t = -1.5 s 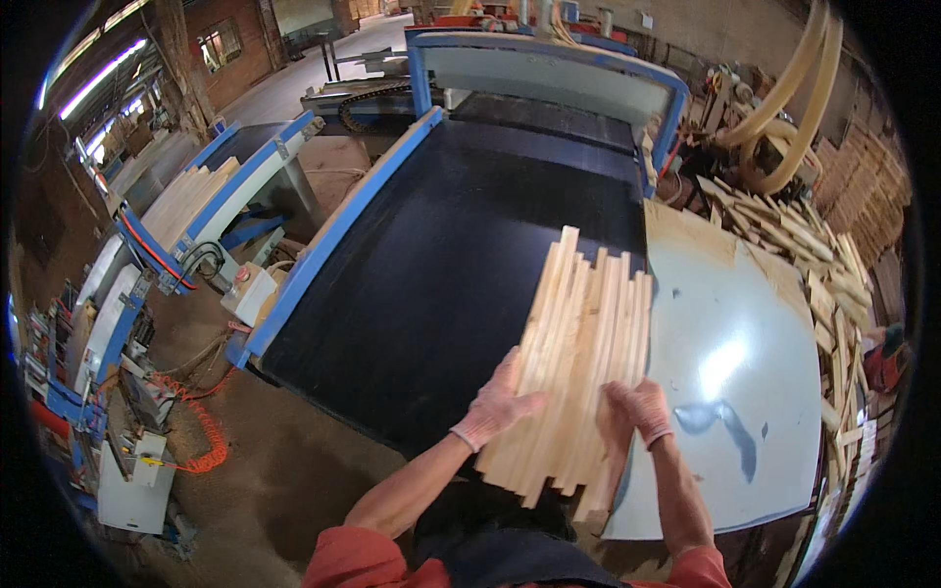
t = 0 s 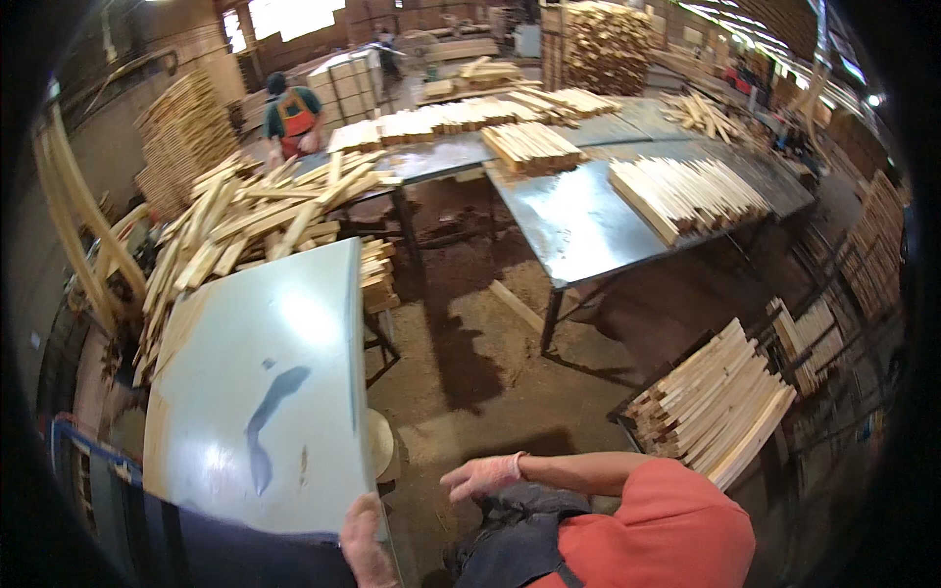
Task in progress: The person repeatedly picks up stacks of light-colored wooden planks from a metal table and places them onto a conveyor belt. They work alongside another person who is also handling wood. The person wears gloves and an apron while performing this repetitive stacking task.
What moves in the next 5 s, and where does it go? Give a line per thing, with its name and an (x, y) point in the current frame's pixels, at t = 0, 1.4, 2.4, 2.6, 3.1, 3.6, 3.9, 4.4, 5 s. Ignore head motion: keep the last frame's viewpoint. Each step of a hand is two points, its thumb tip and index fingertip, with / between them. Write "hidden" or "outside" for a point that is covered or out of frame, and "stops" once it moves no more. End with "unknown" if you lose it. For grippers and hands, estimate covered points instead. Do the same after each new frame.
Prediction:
wide stack of pale planks: (434, 119) (434, 119) (434, 119) (434, 119) (419, 124) (426, 121) (430, 127) (436, 148) (437, 150)
left hand: (367, 514)/(372, 501) (439, 237)/(439, 247) (411, 156)/(401, 161) (405, 146)/(394, 152) (401, 149)/(392, 154) (400, 149)/(395, 156) (401, 160)/(396, 167) (411, 195)/(405, 201) (396, 177)/(387, 181)
right hand: (452, 498)/(440, 485) (512, 302)/(515, 307) (455, 170)/(460, 172) (451, 145)/(462, 149) (461, 140)/(465, 143) (460, 137)/(465, 140) (466, 150)/(471, 152) (483, 178)/(490, 181) (468, 146)/(475, 146)

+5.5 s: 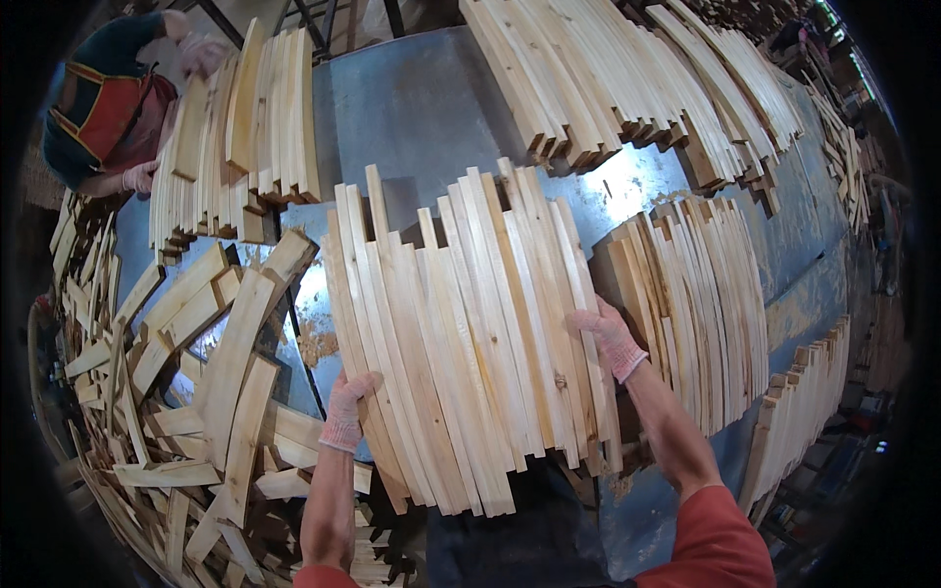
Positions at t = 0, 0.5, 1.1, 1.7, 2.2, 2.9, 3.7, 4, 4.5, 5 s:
wide stack of pale planks: (468, 338) (466, 422) outside outside outside outside outside outside outside hidden
left hand: (370, 377)/(370, 359) (375, 468)/(373, 445) outside outside outside outside outside outside unknown
right hand: (573, 319)/(568, 296) (595, 387)/(583, 353) outside/(399, 526) outside outside outside outside outside outside outside

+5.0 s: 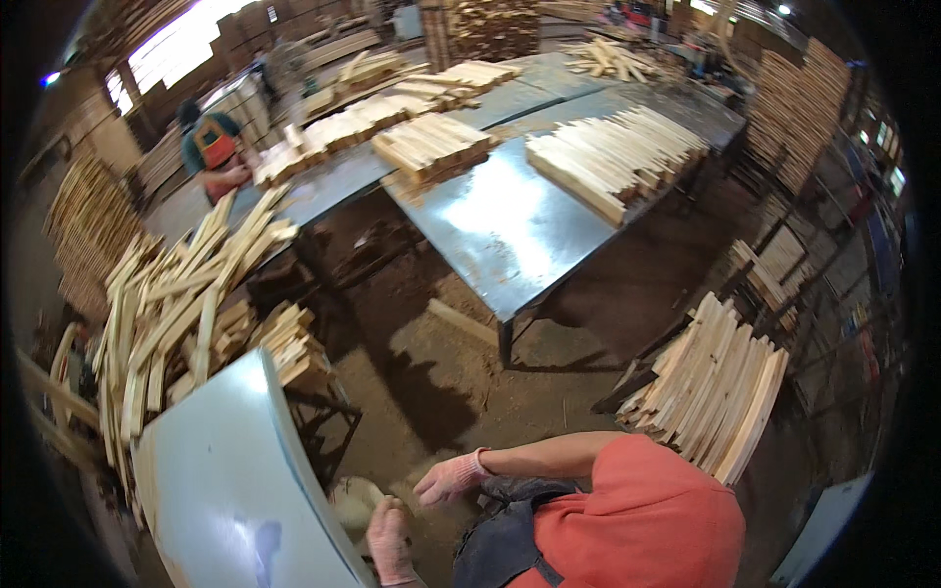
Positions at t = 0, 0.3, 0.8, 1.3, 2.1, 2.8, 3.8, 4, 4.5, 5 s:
medium stack of pale planks: hidden hidden (287, 154) (287, 154) (287, 154) (287, 154) (300, 166) (307, 181) (314, 194) (312, 188)
single wooden plank: hidden hidden hidden hidden hidden hidden (243, 238) (243, 238) (243, 238) (243, 215)
small bundle of planks: hidden hidden (288, 138) (288, 138) (288, 138) (288, 138) (300, 150) (306, 162) (311, 174) (304, 160)
left hand: (393, 513)/(396, 502) (411, 453)/(404, 446) (354, 354)/(354, 358) (348, 288)/(350, 297) (313, 195)/(312, 207) (274, 202)/(272, 201) (284, 205)/(279, 209) (290, 220)/(285, 225) (290, 231)/(286, 237) (223, 186)/(217, 189)
right hand: (423, 503)/(431, 505) (483, 407)/(491, 409) (488, 361)/(493, 361) (440, 315)/(444, 317) (349, 197)/(350, 196) (326, 163)/(337, 165) (334, 171)/(340, 172) (343, 184)/(350, 184) (352, 195)/(362, 195) (341, 179)/(349, 177)

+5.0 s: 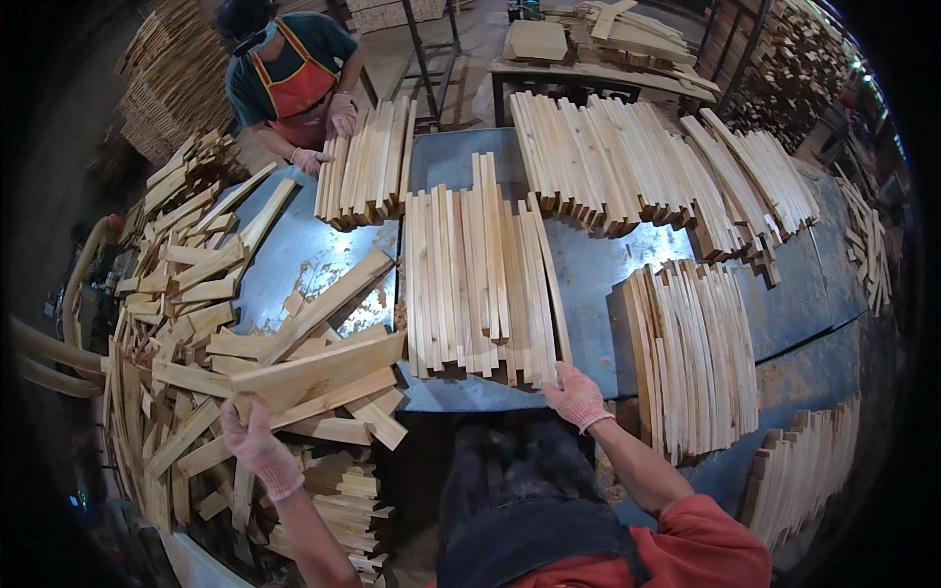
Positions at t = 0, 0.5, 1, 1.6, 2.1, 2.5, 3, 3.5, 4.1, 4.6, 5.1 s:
medium stack of pale planks: (479, 287) (471, 291) (471, 291) (471, 291) (471, 291) (483, 293) (474, 294) (485, 301) (469, 348) (323, 527) outside
single wooden plank: (316, 370) (388, 260) (377, 189) hidden hidden hidden hidden hidden hidden hidden hidden
small bundle of planks: (490, 244) (491, 228) (487, 229) (591, 301) (728, 427) (719, 421) (731, 407) (731, 407) (731, 407) hidden hidden
left hand: (257, 399)/(246, 387) (395, 288)/(392, 283) (370, 203)/(364, 199) (415, 294)/(396, 286) (423, 305)/(408, 299) (421, 306)/(403, 299) (412, 307)/(398, 297) (427, 300)/(430, 302) (403, 402)/(400, 382) outside/(326, 574) outside
right hand: (545, 387)/(560, 365) (488, 282)/(527, 257) (472, 271)/(502, 250) (584, 348)/(615, 322) (709, 423)/(737, 441) (710, 412)/(740, 412) (558, 281)/(572, 270) (547, 290)/(548, 284) (543, 341)/(541, 319) (360, 519)/(332, 472) outside

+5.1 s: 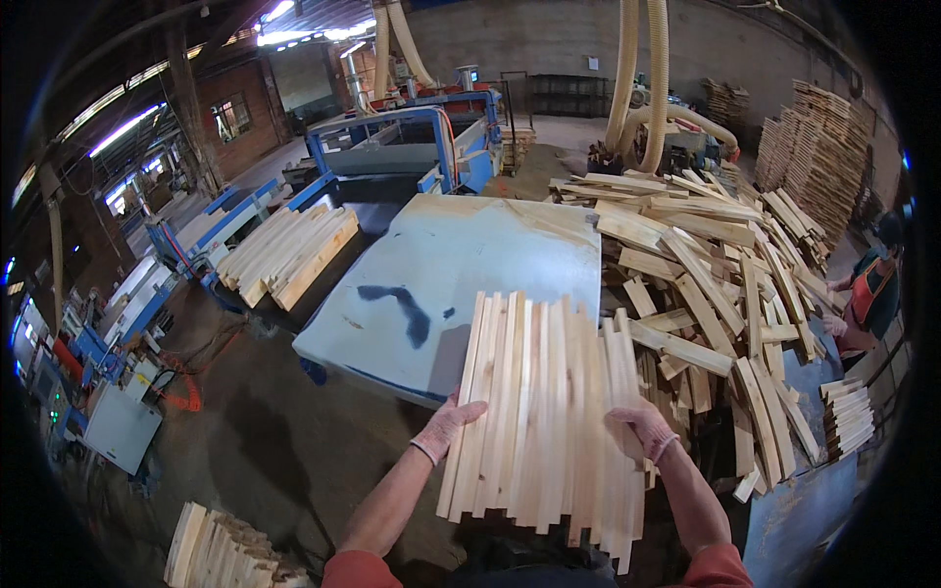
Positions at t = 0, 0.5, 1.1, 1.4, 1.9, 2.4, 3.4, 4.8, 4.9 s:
medium stack of pale planks: (547, 419) (471, 356) (385, 291) (364, 280) (363, 272) (346, 266) (364, 282) (382, 192) (382, 192)
short row of pale planks: hidden hidden hidden hidden (389, 284) (404, 289) (414, 292) stops
left hand: (487, 406)/(485, 385) (428, 328)/(413, 313) (355, 274)/(345, 263) (339, 273)/(339, 260) (341, 276)/(343, 261) (340, 278)/(341, 262) (229, 259)/(219, 248) (275, 372)/(281, 375) (278, 372)/(286, 376)
right hand: (618, 412)/(615, 406) (527, 342)/(532, 338) (411, 267)/(423, 269) (388, 262)/(404, 268) (353, 259)/(372, 243) (373, 260)/(390, 242) (368, 259)/(374, 268) (322, 304)/(340, 303) (307, 314)/(325, 313)

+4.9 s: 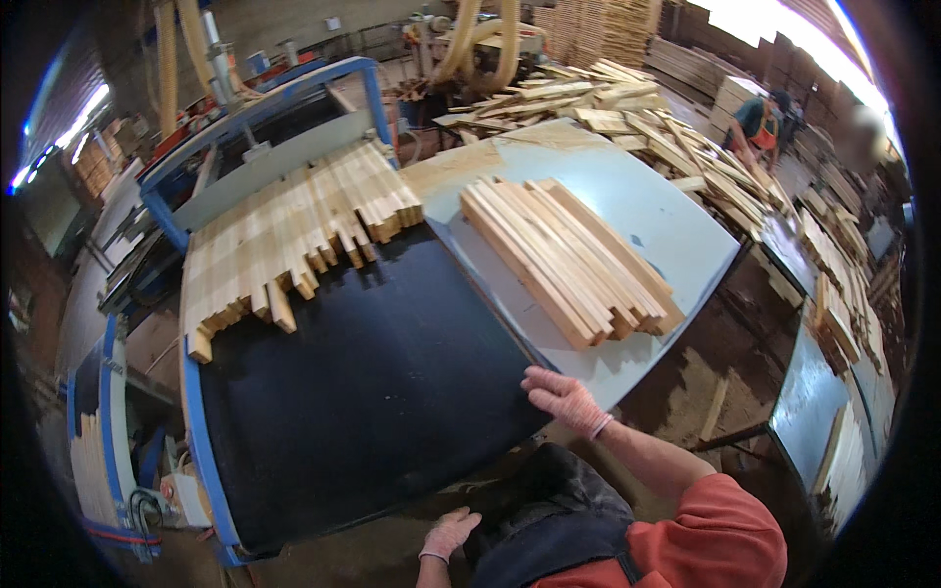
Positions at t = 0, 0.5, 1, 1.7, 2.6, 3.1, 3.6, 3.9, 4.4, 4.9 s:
flat pale plank: hidden hidden hidden hidden (832, 203) (832, 203) (832, 203) (832, 203) (843, 216) (845, 233)
left hand: (479, 516)/(468, 512) (539, 482)/(523, 479) (675, 442)/(663, 440) (729, 408)/(715, 404) (748, 310)/(738, 311) (760, 278)/(752, 282) (771, 252)/(763, 256) (770, 256)/(764, 259) (783, 248)/(778, 253) (801, 247)/(796, 255)
right hand: (532, 394)/(530, 372) (602, 452)/(599, 440) (687, 481)/(680, 486) (709, 496)/(704, 500) (782, 345)/(775, 353) (785, 313)/(781, 321) (787, 291)/(784, 298) (804, 265)/(803, 271) (819, 250)/(824, 253) (815, 252)/(815, 259)

